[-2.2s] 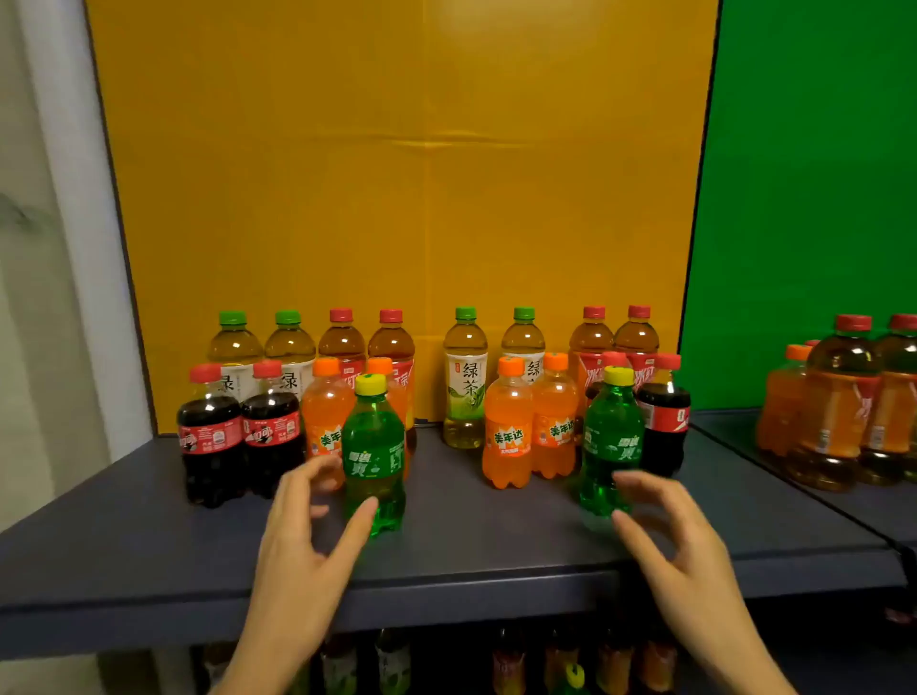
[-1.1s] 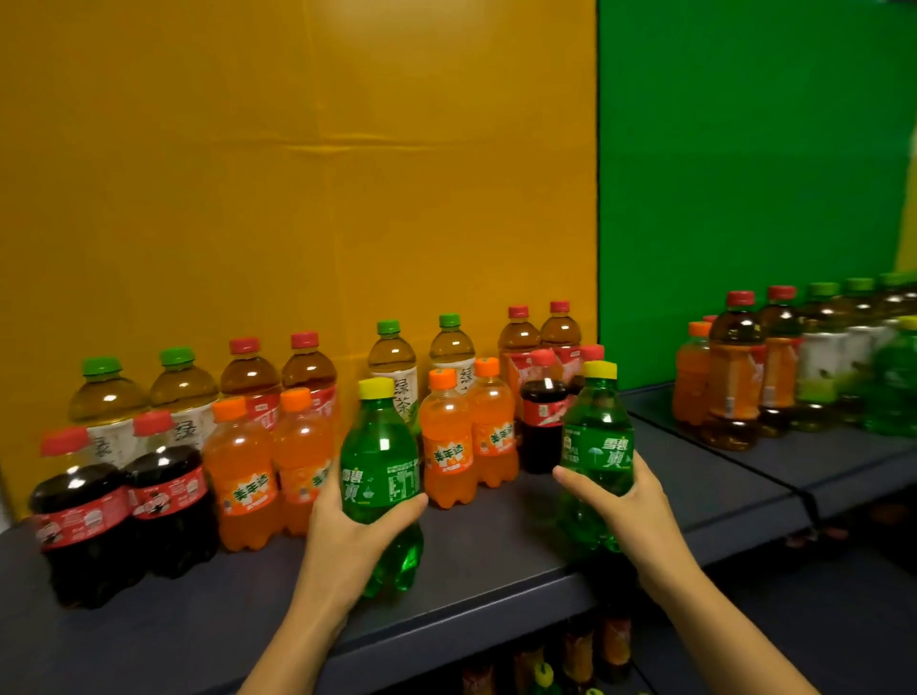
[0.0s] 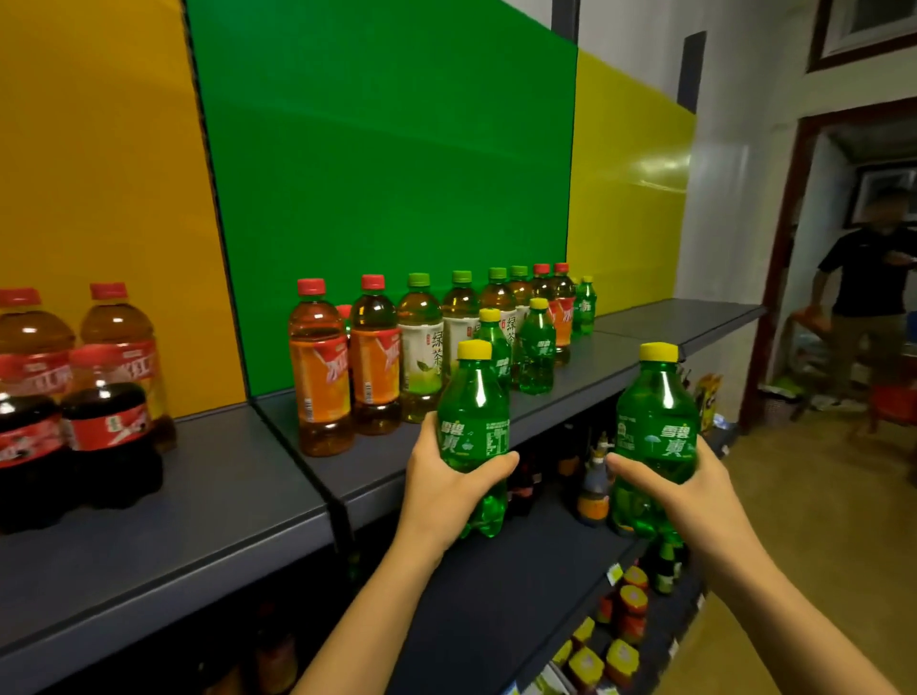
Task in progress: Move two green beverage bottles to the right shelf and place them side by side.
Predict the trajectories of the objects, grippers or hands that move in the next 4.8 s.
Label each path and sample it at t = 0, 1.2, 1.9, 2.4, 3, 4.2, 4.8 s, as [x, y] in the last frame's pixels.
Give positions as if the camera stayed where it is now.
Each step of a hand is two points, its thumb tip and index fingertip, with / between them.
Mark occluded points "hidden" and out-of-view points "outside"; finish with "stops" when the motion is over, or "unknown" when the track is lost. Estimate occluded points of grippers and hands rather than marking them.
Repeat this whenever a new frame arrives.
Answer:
small green soda bottle with yellow cap: [474, 437] [612, 324] [571, 320] [563, 322] [560, 319] [568, 316] [568, 316]
small green soda bottle with yellow cap: [655, 437] [644, 309] [594, 312] [585, 315] stops
small green soda bottle with yellow cap: [536, 347] [536, 347] [536, 347] [536, 347] [536, 347] [535, 345] [558, 341]
left hand: [520, 458]/[481, 410] [636, 330]/[606, 308] [592, 324]/[559, 314] [585, 341]/[556, 324] [579, 335]/[552, 318] [518, 377]/[472, 355] [530, 365]/[500, 349]
right hand: [609, 463]/[627, 426] [628, 319]/[629, 306] [593, 317]/[586, 303] [588, 336]/[581, 312] [580, 335]/[575, 315] [541, 369]/[530, 333] [557, 355]/[547, 328]

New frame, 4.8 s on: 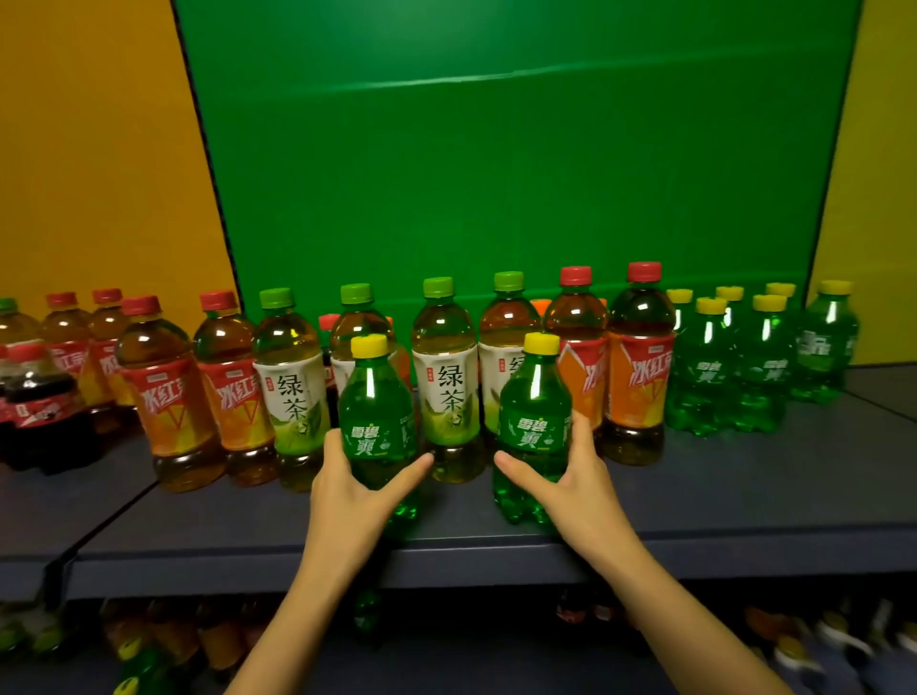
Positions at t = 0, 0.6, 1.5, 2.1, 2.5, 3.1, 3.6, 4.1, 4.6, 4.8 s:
small green soda bottle with yellow cap: [378, 427] [705, 351] [822, 372] [813, 370] [808, 363] [818, 361] [809, 359] stops
small green soda bottle with yellow cap: [534, 427] [907, 357] outside [896, 365] [883, 359] [881, 357] [874, 357] [876, 358] [871, 358] [883, 357]
left hand: [430, 462]/[382, 421] [799, 388]/[718, 329] outside/[807, 361] [874, 404]/[795, 362] [855, 391]/[792, 356] [860, 389]/[815, 359] [835, 379]/[809, 363] [776, 375]/[662, 336] [766, 379]/[658, 344] [758, 383]/[667, 343]
right hand: [491, 459]/[535, 395] [860, 379]/[884, 324] [907, 398]/[908, 344] [894, 409]/[894, 355] [882, 399]/[882, 352] [879, 400]/[885, 353] [873, 399]/[879, 353] [848, 385]/[848, 341] [835, 379]/[845, 343] [858, 370]/[897, 325]

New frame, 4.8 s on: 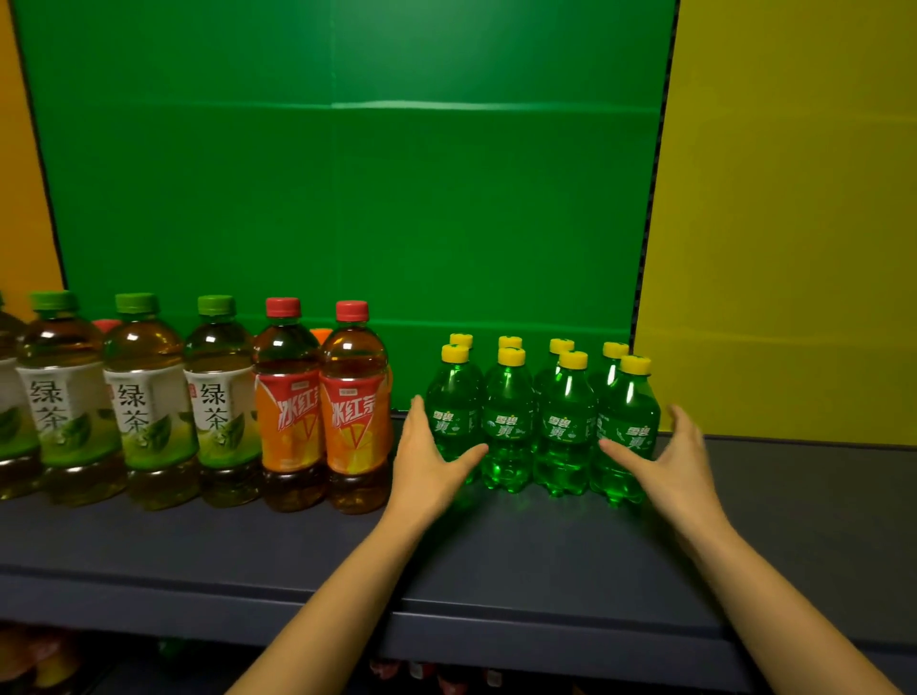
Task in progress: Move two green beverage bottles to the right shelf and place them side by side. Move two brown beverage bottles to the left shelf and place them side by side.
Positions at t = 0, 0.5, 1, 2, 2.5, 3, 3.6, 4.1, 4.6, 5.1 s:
brown iced tea bottle with red cap: [289, 404] [289, 404] [291, 401] [258, 436] outside outside outside outside outside outside
brown iced tea bottle with red cap: [355, 407] [355, 407] [361, 408] [357, 436] outside outside outside outside outside outside
left hand: [489, 443]/[424, 388] [289, 431]/[264, 406] [306, 448]/[258, 376] [295, 455]/[261, 420] outside outside outside outside outside outside
right hand: [599, 441]/[660, 398] [429, 418]/[453, 366] [313, 444]/[368, 398] [303, 440]/[338, 401] outside outside outside outside outside outside

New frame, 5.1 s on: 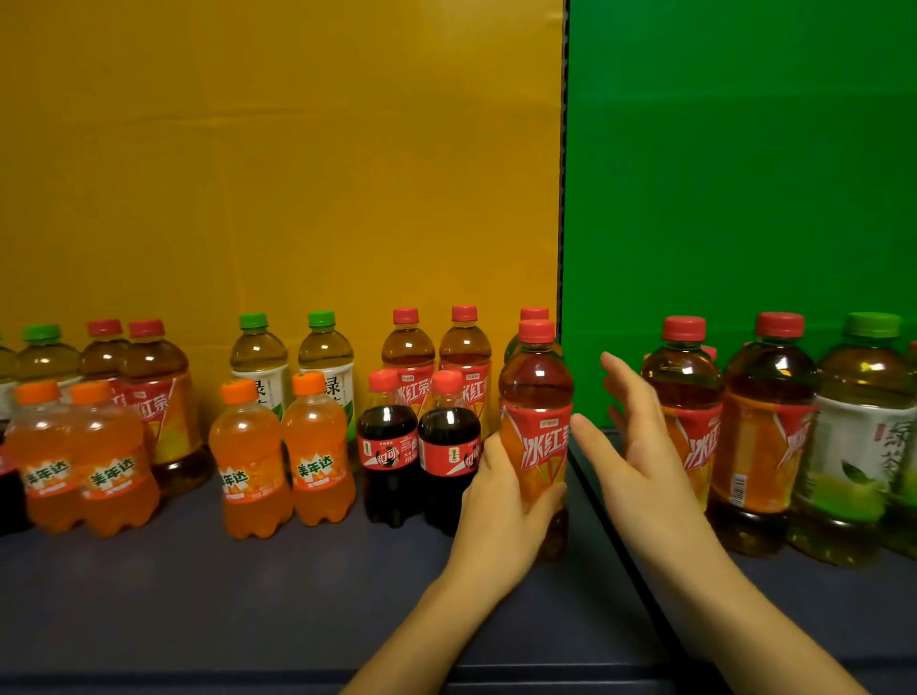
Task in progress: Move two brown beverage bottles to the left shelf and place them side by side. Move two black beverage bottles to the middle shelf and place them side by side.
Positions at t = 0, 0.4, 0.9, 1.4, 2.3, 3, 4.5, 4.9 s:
small black cola bottle with red cap: [388, 447] [388, 447] [389, 442] [369, 479] outside outside outside outside
small black cola bottle with red cap: [450, 450] [450, 450] [450, 443] [446, 479] outside outside outside outside
left hand: [568, 479]/[522, 413] [408, 453]/[376, 406] [418, 463]/[369, 414] [407, 497]/[373, 447] outside outside outside outside
right hand: [565, 407]/[595, 337] [453, 460]/[466, 387] [414, 476]/[480, 400] [398, 509]/[461, 435] outside outside outside outside

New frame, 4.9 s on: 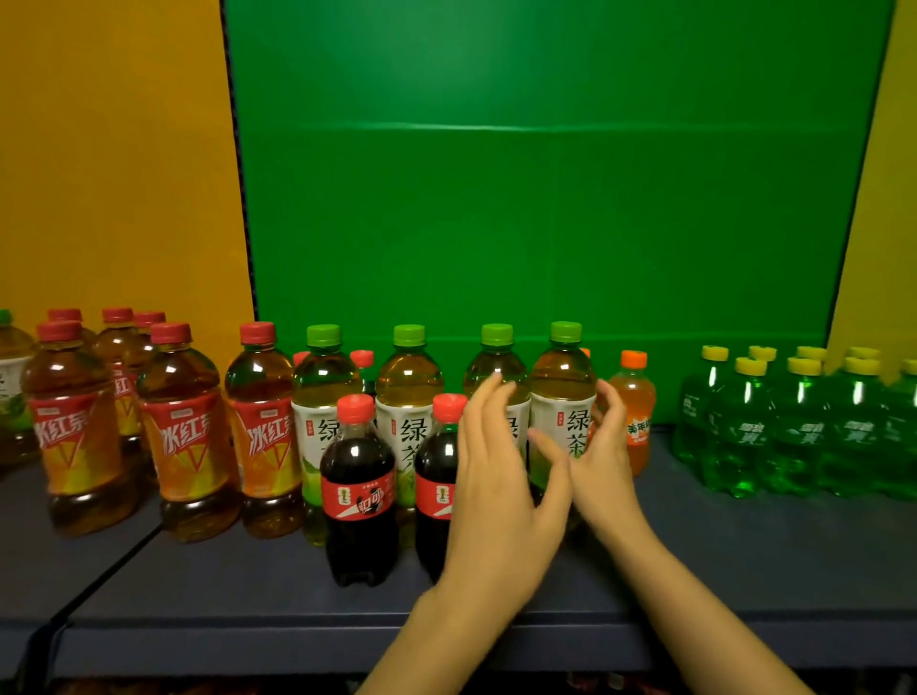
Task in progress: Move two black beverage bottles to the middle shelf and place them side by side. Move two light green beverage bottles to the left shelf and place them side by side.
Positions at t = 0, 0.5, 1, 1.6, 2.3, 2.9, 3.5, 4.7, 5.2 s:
green tea bottle with white label: [500, 408] [494, 425] [555, 444] [514, 506] outside outside outside outside outside
green tea bottle with white label: [563, 424] [597, 435] [670, 455] [676, 482] outside outside outside outside outside
left hand: [566, 449]/[521, 373] [549, 376]/[466, 336] [601, 407]/[535, 356] [572, 432]/[500, 361] outside unknown
right hand: [522, 431]/[587, 376] [568, 446]/[603, 405] [633, 462]/[678, 417] [638, 472]/[666, 419] outside outside outside outside outside

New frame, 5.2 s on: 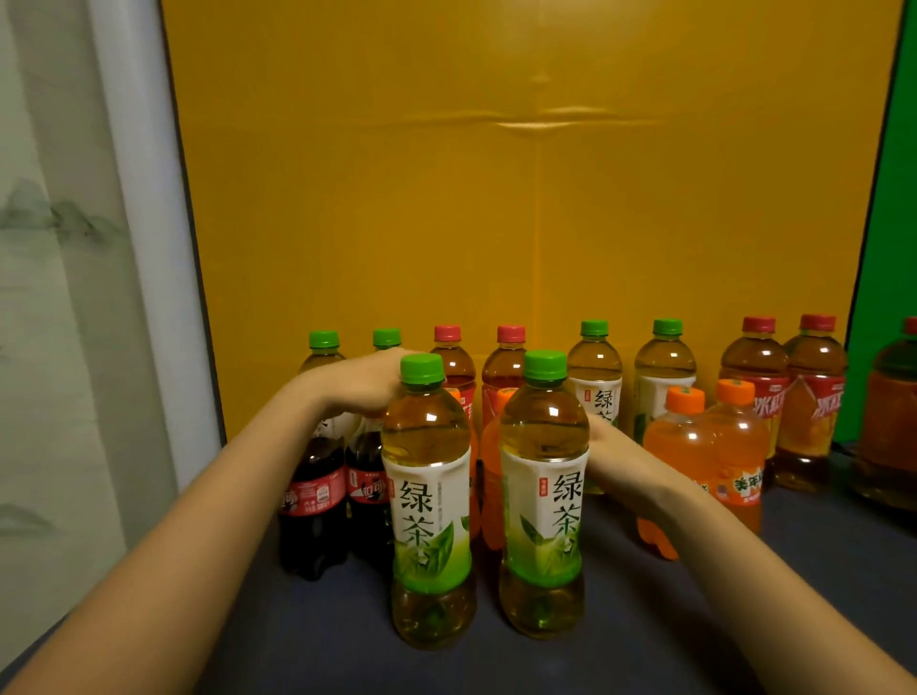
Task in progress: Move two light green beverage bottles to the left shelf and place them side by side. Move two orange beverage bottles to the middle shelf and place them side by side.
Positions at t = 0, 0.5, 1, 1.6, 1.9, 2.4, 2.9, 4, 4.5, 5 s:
small orange soda bottle: [460, 444] [463, 452] [455, 367] [549, 210] [815, 411] outside outside outside outside outside
small orange soda bottle: [494, 470] [496, 470] [581, 400] [781, 355] outside hidden outside outside outside outside
left hand: [427, 404]/[434, 397] [395, 400]/[404, 400] [466, 364]/[473, 322] [601, 148]/[569, 124] [866, 338]/[828, 313] outside outside outside outside outside
right hand: [528, 442]/[513, 413] [527, 464]/[516, 417] [575, 414]/[573, 351] [799, 322]/[842, 249] outside unknown

